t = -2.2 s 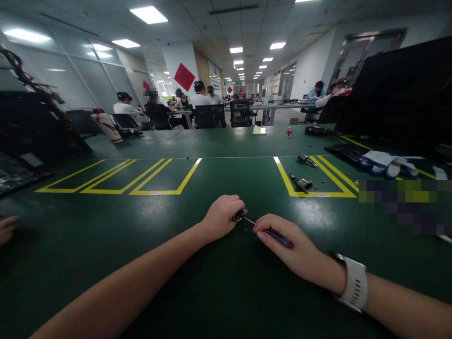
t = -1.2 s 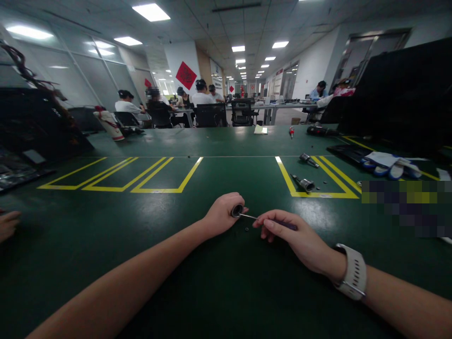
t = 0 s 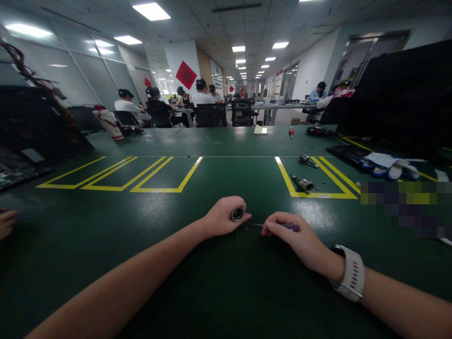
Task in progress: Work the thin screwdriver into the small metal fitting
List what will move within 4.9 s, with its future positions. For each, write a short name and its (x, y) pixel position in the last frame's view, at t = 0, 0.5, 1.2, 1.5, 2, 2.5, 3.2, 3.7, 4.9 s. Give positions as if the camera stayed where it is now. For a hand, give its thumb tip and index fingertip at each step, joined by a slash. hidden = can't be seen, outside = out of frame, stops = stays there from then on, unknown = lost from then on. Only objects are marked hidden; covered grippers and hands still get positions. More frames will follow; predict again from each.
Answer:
thin purple-handled screwdriver: (275, 225) (278, 222) (280, 211) (279, 213) (278, 213) (277, 213) (277, 215) (276, 237) (302, 303)
cylindrical metal fitting: (237, 214) (238, 217) (234, 217) (237, 224) (234, 223) (231, 221) (258, 269) (236, 220) (240, 239)
left hand: (250, 217)/(242, 217) (249, 222)/(243, 221) (249, 230)/(242, 222) (248, 240)/(250, 224) (253, 230)/(248, 232) (256, 237)/(249, 240) (310, 330)/(289, 316) (240, 238)/(247, 216) (245, 249)/(250, 226)
right hand: (266, 223)/(263, 233) (271, 216)/(269, 228) (272, 213)/(270, 214) (271, 214)/(269, 215) (271, 214)/(268, 216) (270, 216)/(267, 217) (268, 217)/(268, 218) (270, 213)/(266, 244) (281, 293)/(273, 309)

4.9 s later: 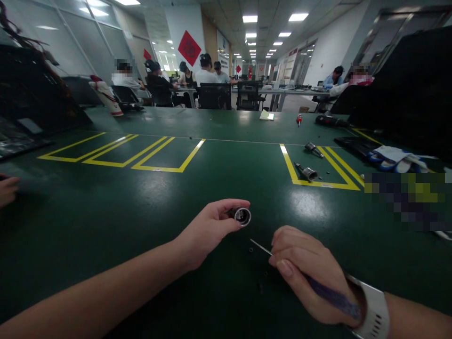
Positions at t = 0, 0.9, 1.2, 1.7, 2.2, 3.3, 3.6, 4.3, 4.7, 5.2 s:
thin purple-handled screwdriver: (300, 274) (283, 278) (281, 279) (283, 280) (281, 286) (298, 254) (291, 271) (291, 277) (289, 280) (279, 282)
cylindrical metal fitting: (241, 216) (242, 216) (241, 215) (245, 225) (243, 228) (242, 222) (245, 219) (248, 229) stops
tiny metal gear: (251, 250) (248, 244) (246, 235) hidden hidden hidden hidden hidden hidden hidden
tiny metal gear: (268, 269) hidden hidden hidden hidden (262, 267) (252, 234) hidden hidden hidden
left hand: (245, 225)/(251, 204) (248, 226)/(251, 206) (246, 224)/(250, 205) (249, 235)/(257, 217) (247, 234)/(256, 220) (249, 228)/(251, 210) (252, 228)/(250, 210) (256, 235)/(259, 219) (252, 229)/(258, 218) (251, 230)/(258, 220)
right hand: (280, 264)/(270, 277) (263, 264)/(269, 283) (264, 267)/(260, 277) (264, 264)/(258, 269) (260, 270)/(257, 275) (273, 239)/(284, 271) (272, 256)/(275, 274) (272, 261)/(268, 270) (270, 266)/(266, 274) (260, 267)/(265, 279)

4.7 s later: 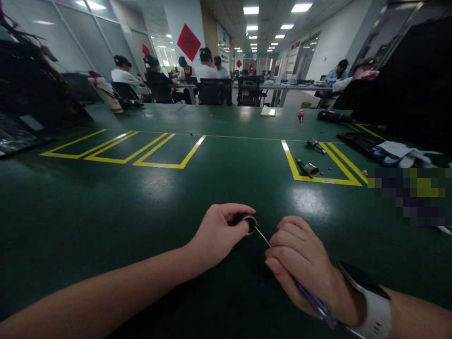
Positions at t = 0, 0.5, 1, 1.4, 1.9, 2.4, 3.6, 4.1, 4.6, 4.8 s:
thin purple-handled screwdriver: (289, 273) (279, 274) (297, 246) (296, 252) (296, 254) (297, 244) (294, 234) (296, 246) (299, 263) (293, 263)
cylindrical metal fitting: (247, 223) (246, 223) (243, 218) (244, 218) (245, 219) (251, 227) (245, 213) (247, 207) (251, 219) (253, 222)
tiny metal gear: (261, 282) (261, 282) (261, 282) (260, 282) (258, 281) (259, 259) (251, 234) (258, 239) (253, 220) hidden
left hand: (252, 224)/(258, 213) (251, 225)/(258, 214) (248, 218)/(253, 208) (248, 218)/(245, 209) (249, 219)/(246, 210) (259, 233)/(257, 218) (252, 223)/(249, 204) (253, 217)/(247, 201) (253, 225)/(257, 207) (255, 228)/(258, 210)
right hand: (270, 259)/(266, 267) (260, 260)/(265, 272) (273, 227)/(290, 259) (269, 239)/(285, 275) (268, 243)/(287, 281) (270, 228)/(283, 259) (274, 216)/(273, 240) (269, 227)/(279, 254) (280, 250)/(276, 260) (274, 249)/(272, 258)

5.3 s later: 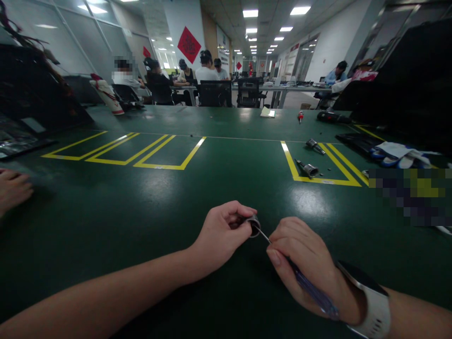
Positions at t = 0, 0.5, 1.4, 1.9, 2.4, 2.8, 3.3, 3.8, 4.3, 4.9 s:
thin purple-handled screwdriver: (292, 267) (295, 262) (275, 182) (274, 188) (274, 184) (272, 188) (274, 183) stops
cylindrical metal fitting: (251, 225) (249, 217) (239, 170) (244, 178) (241, 175) stops
left hand: (253, 226)/(254, 219) (253, 223)/(256, 208) (249, 176)/(244, 173) (253, 180)/(247, 180) (252, 178)/(245, 179) stops
right hand: (273, 251)/(269, 261) (274, 250)/(271, 257) (270, 178)/(263, 183) (267, 185)/(260, 190) (271, 180)/(261, 184) (267, 184)/(258, 188) (272, 179)/(262, 184) (270, 181)/(261, 186) (271, 179)/(262, 183) (277, 179)/(269, 186)

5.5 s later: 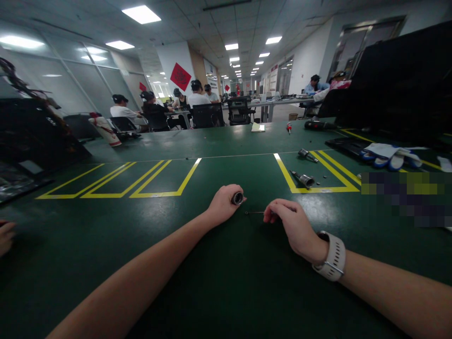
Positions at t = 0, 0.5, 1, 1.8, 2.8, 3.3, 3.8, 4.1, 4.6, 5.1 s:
thin purple-handled screwdriver: (274, 212) (274, 212) (277, 214) (263, 216) (263, 215) (267, 210) stops
cylindrical metal fitting: (237, 198) (240, 202) (243, 207) (238, 201) stops
left hand: (245, 199)/(240, 200) (250, 204)/(244, 203) (249, 208)/(247, 209) (247, 203)/(243, 203) (245, 200)/(242, 203) stops
right hand: (269, 205)/(265, 216) (269, 207)/(266, 218) (270, 207)/(268, 221) (257, 218)/(251, 220) (257, 217)/(252, 221) (261, 207)/(256, 213) (266, 201)/(264, 209) (267, 202)/(262, 210) (267, 200)/(264, 209) (264, 204)/(260, 212)

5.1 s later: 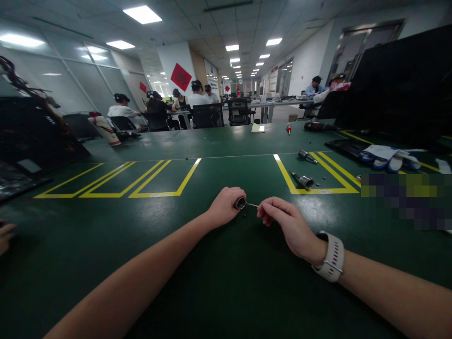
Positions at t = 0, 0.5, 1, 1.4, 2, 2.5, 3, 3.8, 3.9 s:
left hand: (243, 204)/(243, 204) (244, 203)/(243, 204) (243, 201)/(241, 201) (247, 202)/(241, 202) (250, 207)/(244, 206) (249, 208)/(245, 208) (247, 211)/(251, 209) (241, 205)/(244, 203) (242, 205)/(245, 203)
right hand: (264, 204)/(259, 212) (268, 202)/(264, 209) (273, 201)/(271, 209) (269, 206)/(267, 215) (266, 206)/(264, 215) (267, 203)/(264, 211) (265, 205)/(262, 213) (260, 217)/(256, 225) (258, 216)/(254, 224)

